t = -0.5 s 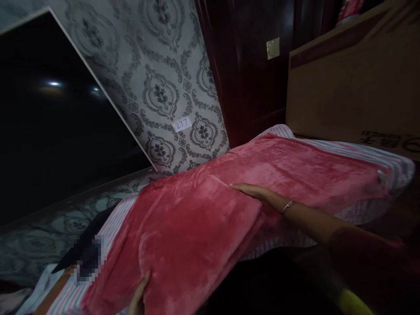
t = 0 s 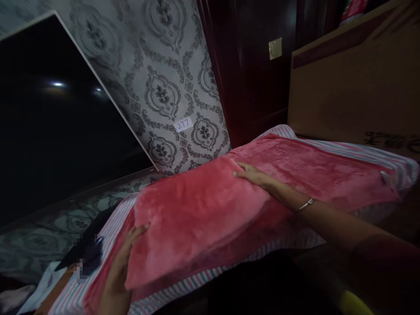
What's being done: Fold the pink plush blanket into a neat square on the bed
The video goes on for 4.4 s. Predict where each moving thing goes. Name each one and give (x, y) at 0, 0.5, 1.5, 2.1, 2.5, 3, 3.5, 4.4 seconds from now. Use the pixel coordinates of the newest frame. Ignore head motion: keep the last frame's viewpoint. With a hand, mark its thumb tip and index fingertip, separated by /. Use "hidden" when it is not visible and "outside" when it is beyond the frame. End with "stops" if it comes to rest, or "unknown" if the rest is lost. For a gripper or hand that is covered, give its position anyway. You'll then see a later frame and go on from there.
folded pink plush blanket: (196, 219) (216, 197) stops
right hand: (231, 174)/(227, 169) (254, 187)/(250, 184) (260, 202)/(264, 205) (220, 179)/(222, 168) (225, 187)/(227, 176) (227, 187)/(227, 177) (218, 177)/(222, 173) (235, 171)/(237, 168)

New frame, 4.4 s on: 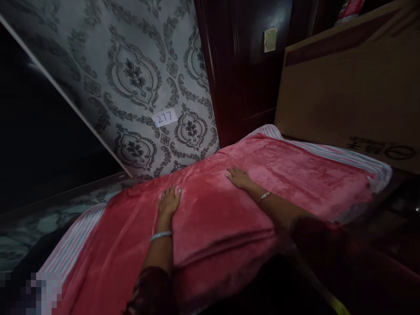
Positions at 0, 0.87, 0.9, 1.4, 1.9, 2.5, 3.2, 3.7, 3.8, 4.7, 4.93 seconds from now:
folded pink plush blanket: (211, 214) (211, 214) (211, 214) (211, 214) (211, 214) (211, 214) (211, 214) (211, 214) (211, 214) (211, 214) (221, 225)
left hand: (178, 188)/(174, 185) (207, 247)/(201, 223) (201, 251)/(197, 226) (161, 263)/(174, 235) (197, 250)/(192, 225) (217, 220)/(205, 205) (189, 205)/(178, 198) (193, 207)/(180, 197) (203, 218)/(189, 202) (183, 286)/(183, 256) (169, 284)/(178, 258)
right hand: (227, 175)/(228, 171) (240, 236)/(231, 212) (244, 236)/(235, 213) (275, 209)/(255, 201) (251, 216)/(239, 204) (220, 210)/(215, 197) (223, 187)/(223, 178) (224, 191)/(224, 179) (225, 206)/(222, 189) (279, 239)/(261, 219) (285, 227)/(265, 215)

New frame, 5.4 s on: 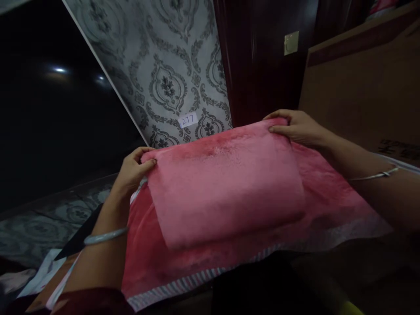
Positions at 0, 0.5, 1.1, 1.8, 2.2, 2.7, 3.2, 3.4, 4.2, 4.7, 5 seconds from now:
folded pink plush blanket: (224, 186) (228, 206) (230, 207) (230, 207) (230, 207) (230, 207) (230, 207) (230, 207) (230, 207) (228, 209) (227, 210)
left hand: (156, 162)/(158, 156) (200, 178)/(197, 172) (216, 190)/(210, 181) (203, 199)/(198, 190) (207, 198)/(202, 189) (227, 220)/(221, 206) (205, 219)/(202, 209) (204, 198)/(202, 188) (196, 188)/(192, 184) unknown
right hand: (269, 129)/(262, 124) (234, 164)/(232, 159) (227, 183)/(226, 176) (243, 191)/(241, 180) (240, 193)/(238, 183) (235, 215)/(231, 203) (257, 206)/(252, 199) (241, 185)/(238, 176) (237, 177)/(237, 171) (248, 172)/(253, 167) (247, 167)/(249, 170)

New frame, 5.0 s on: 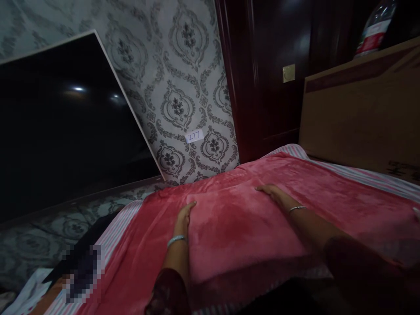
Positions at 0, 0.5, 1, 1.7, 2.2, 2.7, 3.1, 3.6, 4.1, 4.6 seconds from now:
folded pink plush blanket: (235, 231) (226, 168) (233, 226) stops
right hand: (255, 184)/(257, 188) (274, 156)/(274, 152) (284, 210)/(273, 201) (233, 209)/(232, 197) (243, 206)/(242, 195) (276, 215)/(275, 208) (277, 217)/(276, 205) (246, 250)/(239, 228) (255, 259)/(244, 235) (295, 246)/(273, 220)

